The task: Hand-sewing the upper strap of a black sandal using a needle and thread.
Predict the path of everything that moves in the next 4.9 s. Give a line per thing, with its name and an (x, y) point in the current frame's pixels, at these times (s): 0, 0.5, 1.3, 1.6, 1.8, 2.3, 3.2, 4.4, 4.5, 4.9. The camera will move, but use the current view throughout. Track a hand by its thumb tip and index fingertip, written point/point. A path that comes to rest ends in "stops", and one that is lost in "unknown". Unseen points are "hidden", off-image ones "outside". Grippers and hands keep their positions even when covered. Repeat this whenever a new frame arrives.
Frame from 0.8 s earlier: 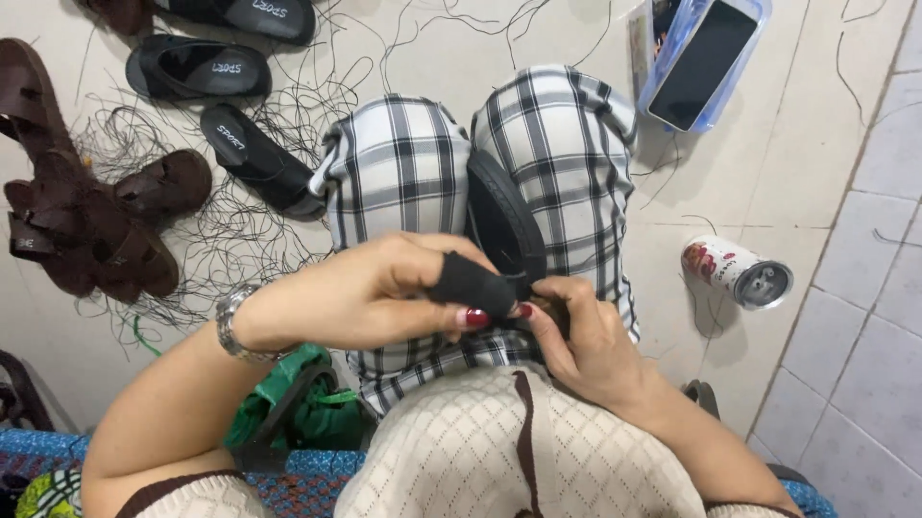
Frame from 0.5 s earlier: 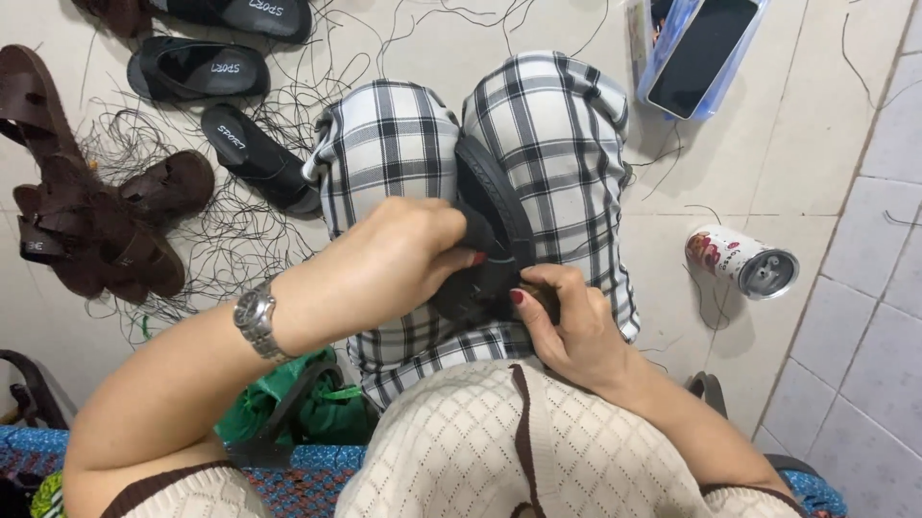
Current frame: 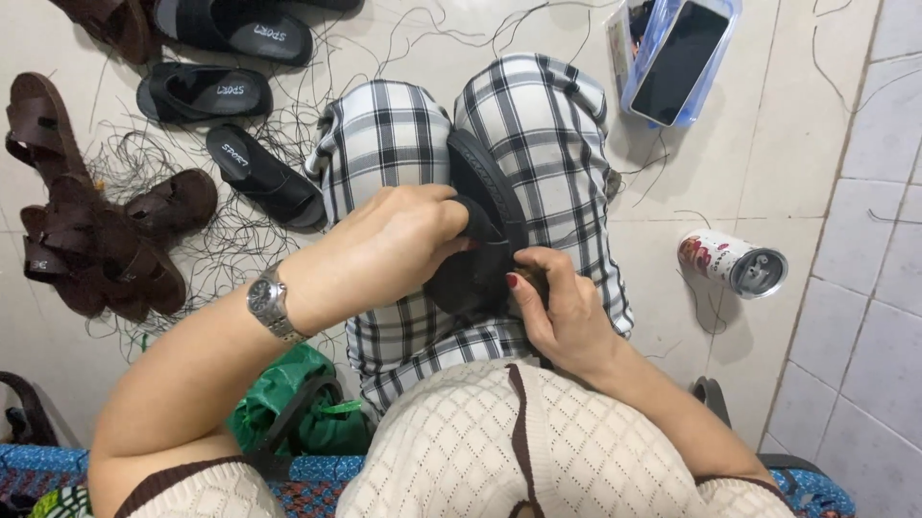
wooden-handled sewing awl: (530, 273) (623, 311) (653, 260) outside (570, 292) (587, 269) (574, 280) (550, 264) (539, 283) (528, 279)
black sewing thread: (493, 243) (486, 245) (473, 232) (457, 226) (487, 250) (507, 254) (491, 252) hidden hidden (495, 243)
left hand: (460, 236)/(445, 245) (445, 219)/(451, 201) (313, 206)/(312, 214) (282, 188)/(251, 179) (430, 267)/(423, 262) (460, 215)/(489, 224) (494, 220)/(464, 201) (517, 201)/(463, 184) (517, 209)/(460, 188) (472, 234)/(457, 198)
right hand: (520, 281)/(524, 258) (595, 322)/(593, 313) (664, 233)/(655, 250) (813, 187)/(877, 175) (545, 275)/(543, 241) (537, 252)/(536, 262) (565, 289)/(526, 256) (539, 290)/(527, 242) (537, 304)/(535, 262) (519, 295)/(529, 268)

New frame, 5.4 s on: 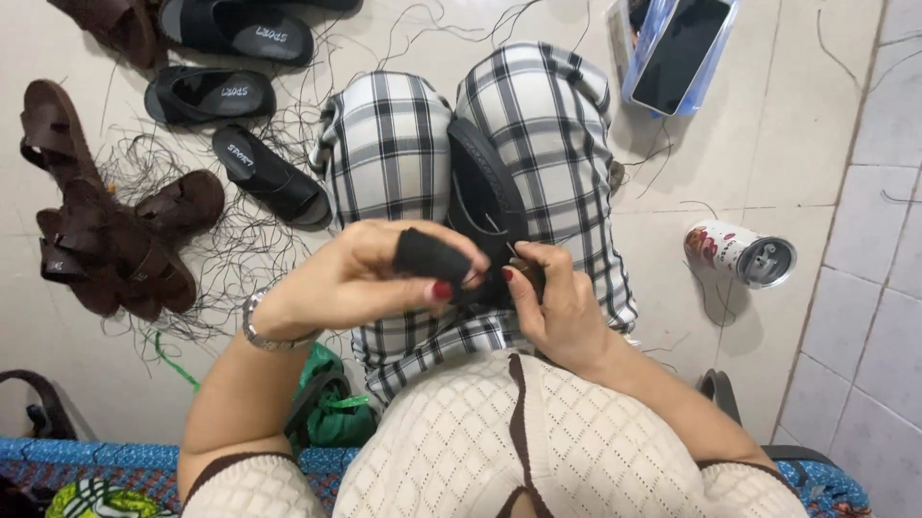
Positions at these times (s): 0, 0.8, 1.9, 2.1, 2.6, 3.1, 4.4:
wooden-handled sewing awl: (526, 268) (601, 300) (902, 248) (803, 254) (575, 269) (570, 253) (565, 256)
black sewing thread: (493, 226) (485, 233) (439, 224) (390, 207) (505, 257) (394, 214) hidden
left hand: (446, 291)/(470, 282) (445, 212)/(452, 193) (226, 154)/(216, 165) (293, 188)/(282, 203) (467, 242)/(463, 255) (270, 103)/(200, 140) (508, 201)/(469, 163)
right hand: (513, 277)/(525, 248) (596, 309)/(575, 288) (900, 228)/(843, 197) (863, 196)/(884, 175) (527, 254)/(526, 262) (567, 268)/(530, 236) (568, 281)/(525, 232)

